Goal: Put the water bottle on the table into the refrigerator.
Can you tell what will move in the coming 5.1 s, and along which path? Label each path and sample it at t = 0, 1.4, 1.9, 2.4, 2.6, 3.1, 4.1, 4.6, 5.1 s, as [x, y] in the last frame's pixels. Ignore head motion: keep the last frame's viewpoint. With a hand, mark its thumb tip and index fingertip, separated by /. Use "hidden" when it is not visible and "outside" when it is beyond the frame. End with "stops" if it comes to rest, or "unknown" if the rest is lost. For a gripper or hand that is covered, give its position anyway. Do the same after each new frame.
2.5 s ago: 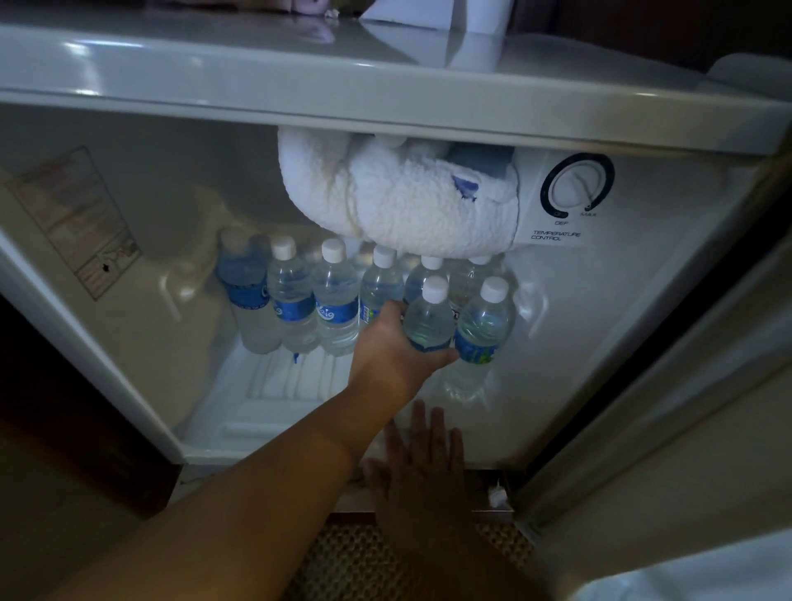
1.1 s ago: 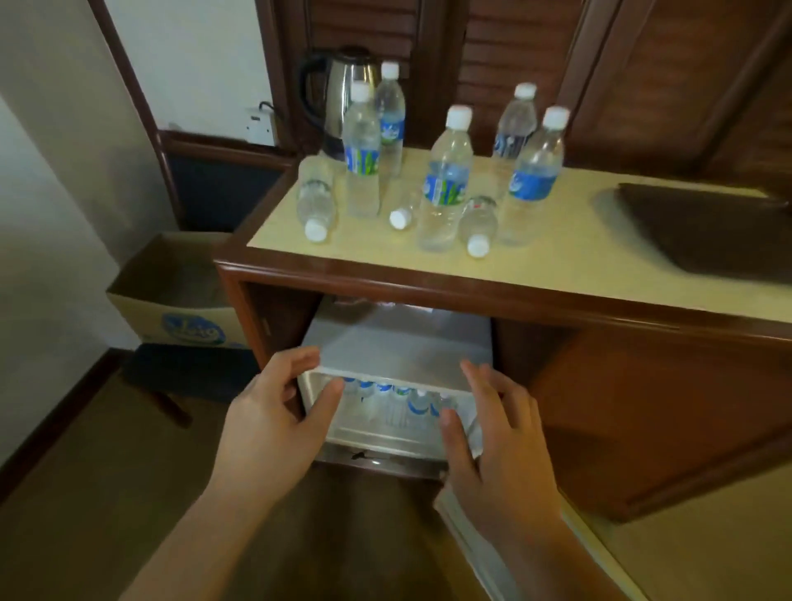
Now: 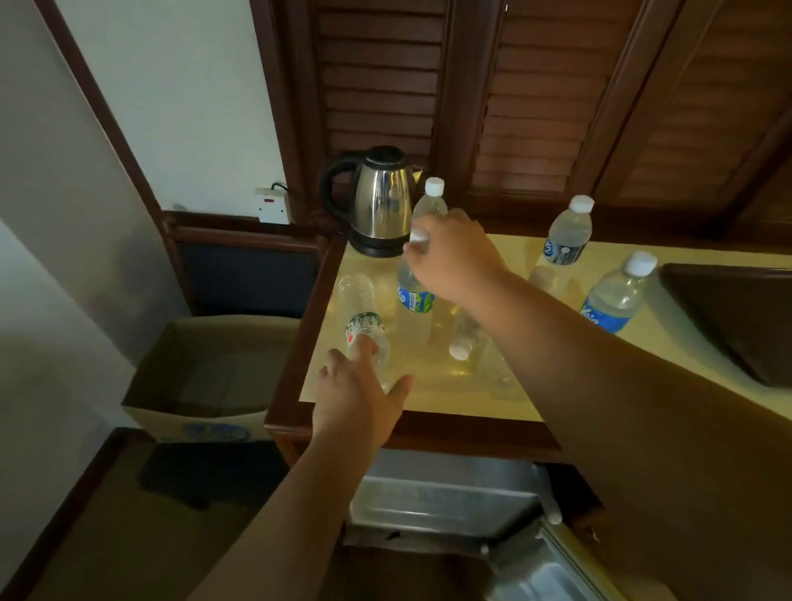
green-and-blue-label water bottle: [416, 292] outside [454, 593] [434, 528] [429, 506] [432, 489] stops
white-label water bottle: [363, 325] outside outside [400, 584] [394, 570] [383, 559] [400, 522] [417, 495] [420, 494]
left hand: [410, 376]/[373, 346] outside outside/[392, 587] [397, 561]/[396, 547] [391, 547]/[389, 532] [381, 535]/[379, 519] [400, 493]/[397, 479] [419, 472]/[415, 460] [425, 468]/[422, 455]
right hand: [409, 244]/[413, 214] outside [460, 592]/[459, 585] [433, 520]/[436, 505] [428, 499]/[431, 485] [434, 479]/[437, 469] [472, 479]/[478, 456] stops

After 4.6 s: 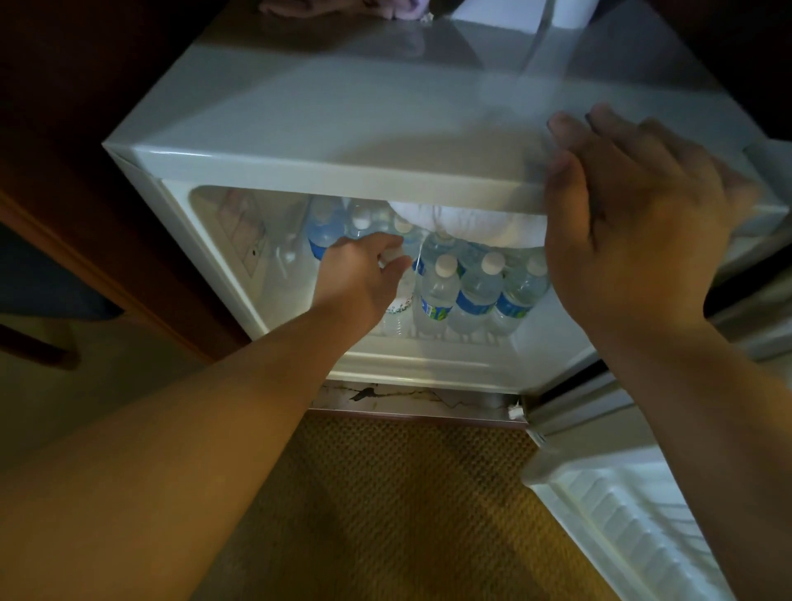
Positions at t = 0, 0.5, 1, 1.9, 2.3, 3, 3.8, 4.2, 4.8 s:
green-and-blue-label water bottle: hidden hidden hidden hidden hidden hidden [560, 528] [383, 357] [357, 288]
white-label water bottle: hidden hidden hidden hidden hidden hidden hidden [209, 431] [242, 384]
left hand: [406, 253]/[398, 235] [418, 252]/[412, 233] [387, 347]/[371, 297] unknown

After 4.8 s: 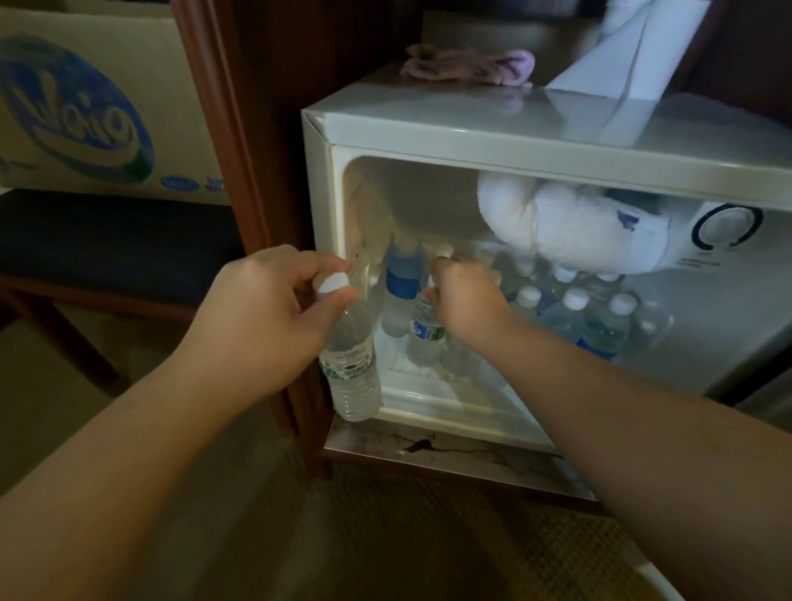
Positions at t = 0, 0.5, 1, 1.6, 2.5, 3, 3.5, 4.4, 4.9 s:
white-label water bottle: [348, 353] [377, 337] [406, 320] [406, 322] [403, 311] stops
left hand: [352, 291]/[354, 259] [393, 282]/[394, 253] [416, 271]/[420, 257] [396, 284]/[424, 265] [466, 233]/[426, 160] unknown
right hand: [436, 290]/[440, 282] [452, 288]/[445, 267] [587, 168]/[612, 127] [615, 119]/[592, 118] [611, 130]/[589, 116] unknown

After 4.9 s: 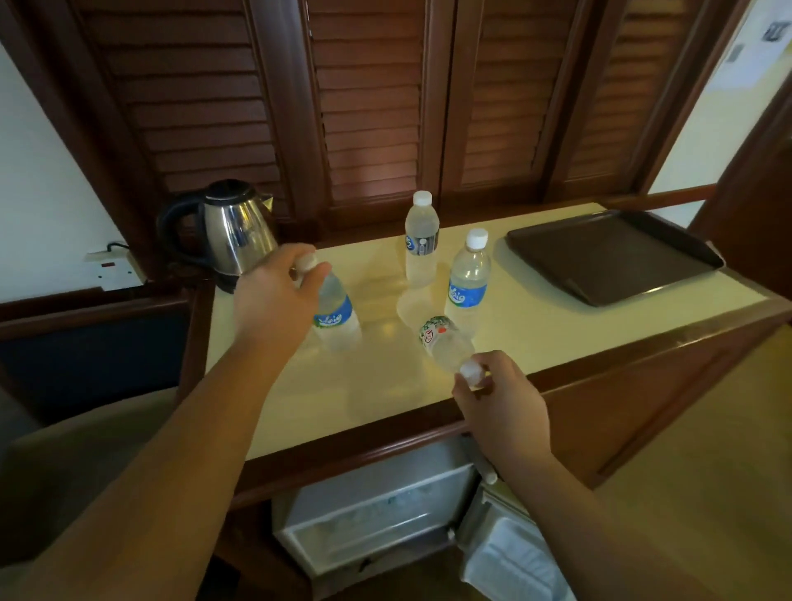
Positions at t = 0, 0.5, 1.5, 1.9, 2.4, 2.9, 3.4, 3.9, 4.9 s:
green-and-blue-label water bottle: [329, 306] [461, 464] outside outside outside outside outside outside outside
white-label water bottle: [439, 337] [592, 510] outside outside outside outside outside stops
left hand: [321, 263]/[309, 249] [466, 444]/[442, 405] outside outside outside outside/[538, 592] [546, 597]/[535, 570] outside/[548, 581] outside/[562, 594]
right hand: [460, 381]/[472, 371] [669, 524]/[675, 502] outside outside outside outside outside outside [629, 581]/[631, 551]

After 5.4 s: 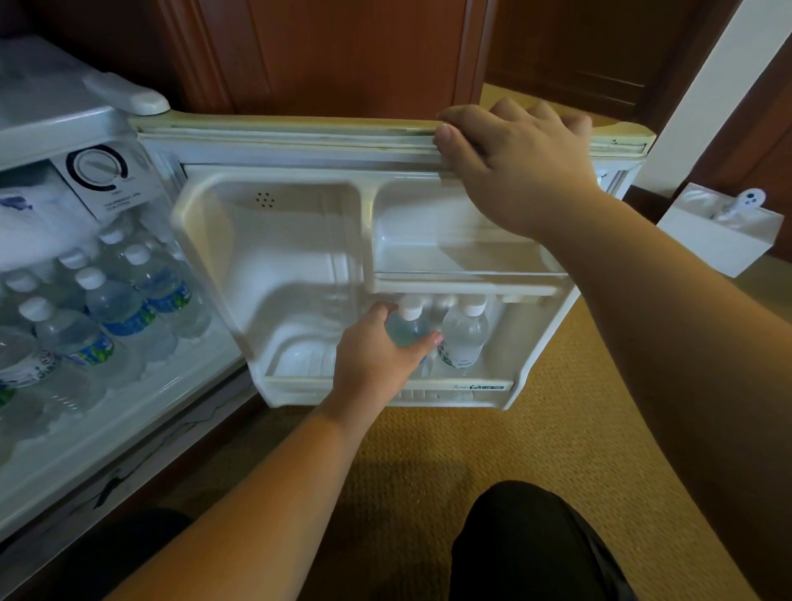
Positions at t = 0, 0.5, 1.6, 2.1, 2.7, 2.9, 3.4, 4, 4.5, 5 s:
dark-label water bottle: hidden hidden hidden hidden hidden hidden [9, 181] [130, 339] [180, 350] [254, 330]
blue-label water bottle: hidden hidden hidden hidden hidden hidden [237, 210] [316, 336] [327, 344] [307, 351]
left hand: [442, 333]/[401, 313] [310, 285]/[292, 276] unknown
right hand: [450, 116]/[448, 109] outside unknown

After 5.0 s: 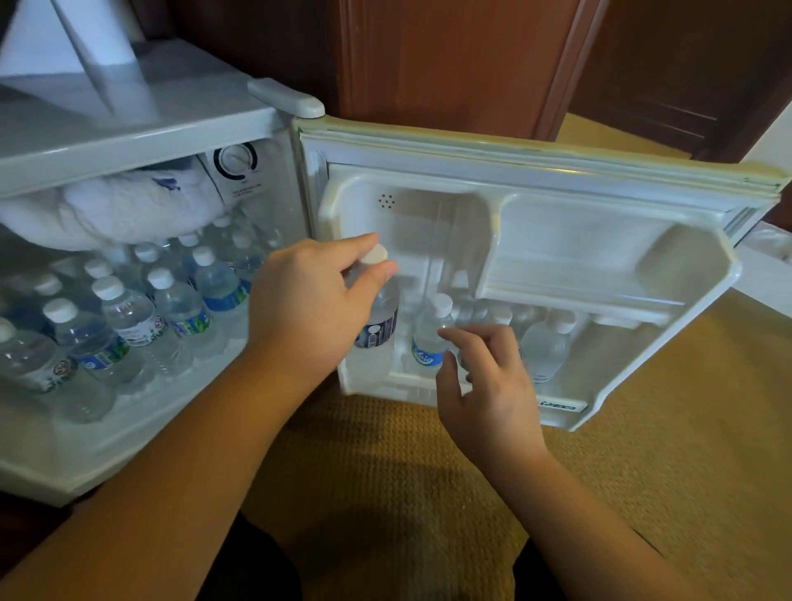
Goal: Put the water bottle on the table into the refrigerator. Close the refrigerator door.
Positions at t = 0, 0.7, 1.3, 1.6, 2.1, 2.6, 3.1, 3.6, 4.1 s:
dark-label water bottle: [372, 317] [396, 327] [385, 330] [342, 339] stops
white mini refrigerator door: [514, 279] [514, 279] [514, 279] [514, 279] [518, 291] [507, 346] [446, 403] [383, 415] [300, 401]
left hand: [389, 261]/[368, 230] [407, 293]/[402, 274] [391, 314]/[388, 289] [249, 235]/[235, 228] [33, 155]/[5, 135] [37, 176]/outside [29, 222]/outside outside outside
right hand: [452, 356]/[448, 329] [528, 130]/[543, 105] [530, 138]/[542, 133] [513, 123]/[527, 120] [494, 140]/[506, 151] [475, 174]/[489, 170] [413, 205]/[443, 191] [289, 242]/[265, 204] [112, 294]/[134, 220]

